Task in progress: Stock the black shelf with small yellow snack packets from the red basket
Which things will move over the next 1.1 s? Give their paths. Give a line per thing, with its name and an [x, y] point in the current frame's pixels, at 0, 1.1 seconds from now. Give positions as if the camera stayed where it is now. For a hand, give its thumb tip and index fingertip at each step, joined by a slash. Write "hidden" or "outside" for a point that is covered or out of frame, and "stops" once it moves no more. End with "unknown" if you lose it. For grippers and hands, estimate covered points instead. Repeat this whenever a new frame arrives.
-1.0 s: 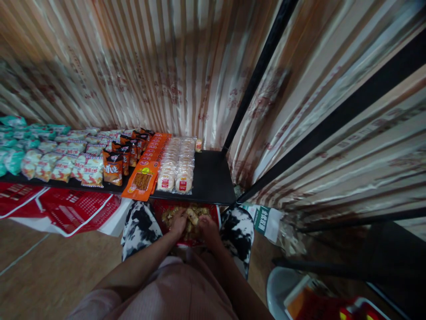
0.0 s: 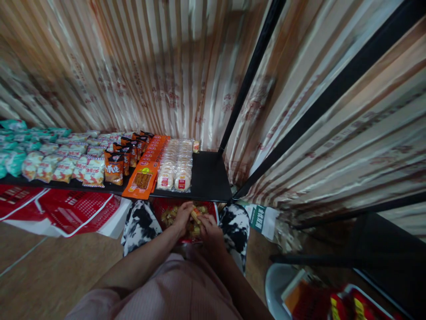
small yellow snack packet: [196, 215] [205, 204]
left hand: [195, 207]/[193, 204] [204, 210]/[200, 205]
right hand: [203, 224]/[197, 217] [211, 208]/[207, 203]

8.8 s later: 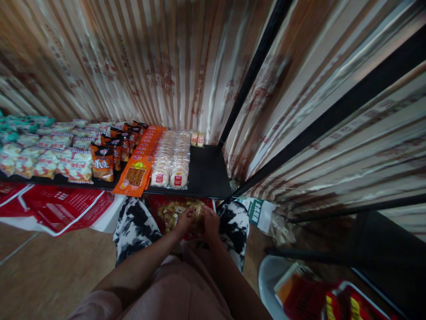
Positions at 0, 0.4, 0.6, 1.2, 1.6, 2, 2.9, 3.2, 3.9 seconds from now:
small yellow snack packet: [197, 212] [198, 210] [198, 209] [198, 205] [201, 202] [200, 199] [201, 195] [203, 194] [209, 185]

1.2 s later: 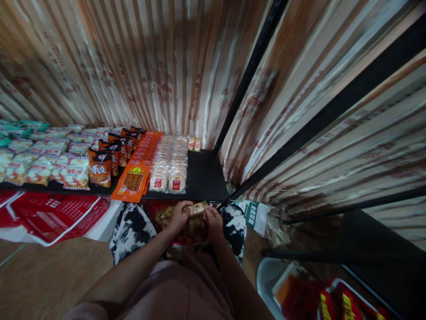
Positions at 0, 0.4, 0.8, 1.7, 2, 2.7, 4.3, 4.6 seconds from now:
small yellow snack packet: [196, 209] [199, 206] [198, 202] [199, 199] [201, 198] [206, 190] [210, 155] [209, 152]
left hand: [188, 210]/[192, 205] [197, 213]/[196, 203] [200, 207]/[198, 203] [196, 196]/[197, 203] [201, 193]/[200, 201] [210, 181]/[204, 188] [211, 163]/[213, 163] unknown
right hand: [205, 207]/[205, 208] [208, 199]/[210, 200] [208, 194]/[209, 195] [208, 201]/[203, 189] [207, 203]/[202, 191] [206, 195]/[207, 186] [208, 164]/[211, 157] [208, 161]/[210, 155]

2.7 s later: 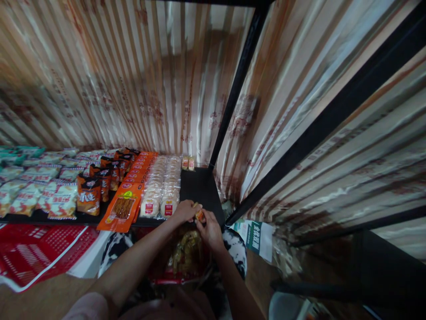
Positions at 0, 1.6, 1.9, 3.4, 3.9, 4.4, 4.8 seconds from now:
small yellow snack packet: [199, 214] [202, 174] [202, 171] [197, 165] stops
left hand: [202, 205]/[197, 213] [204, 184]/[206, 183] unknown
right hand: [199, 220]/[199, 209] [201, 184]/[205, 177] [202, 181]/[203, 174] [198, 177]/[199, 167] [200, 176]/[198, 169] [198, 187]/[195, 181] [197, 198]/[194, 192]

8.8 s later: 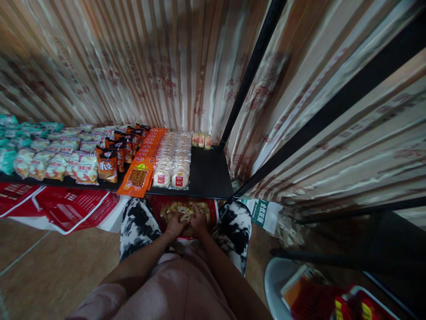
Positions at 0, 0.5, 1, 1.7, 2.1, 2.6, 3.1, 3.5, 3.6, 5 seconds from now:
small yellow snack packet: [186, 217] [187, 214] [189, 215] [192, 214] [192, 217] [192, 216] [195, 214] [198, 212] [198, 212] [209, 191]
left hand: [184, 222]/[183, 214] [183, 219]/[184, 210] [184, 216]/[184, 207] [188, 213]/[189, 207] [189, 209]/[187, 209] [189, 209]/[187, 207] [189, 211]/[189, 203] [191, 214]/[191, 204] [191, 214]/[192, 204] [206, 196]/[204, 194]
right hand: [193, 215]/[191, 205] [194, 217]/[192, 210] [194, 220]/[196, 218] [197, 220]/[199, 220] [198, 223]/[197, 220] [197, 225]/[195, 222] [200, 224]/[198, 221] [204, 223]/[202, 218] [204, 223]/[202, 218] [211, 194]/[215, 189]

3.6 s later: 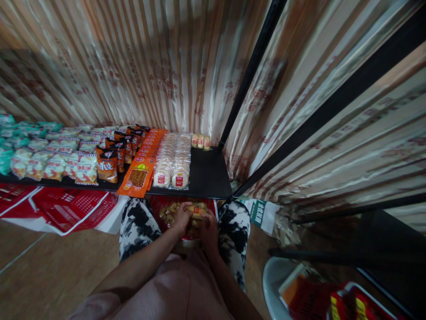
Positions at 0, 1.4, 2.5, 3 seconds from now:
small yellow snack packet: [198, 212] [209, 190] [214, 172] [217, 159]
left hand: [191, 214]/[191, 204] [206, 196]/[204, 194] [207, 174]/[211, 175] [214, 166]/[216, 163]
right hand: [204, 222]/[202, 218] [211, 194]/[214, 189] unknown

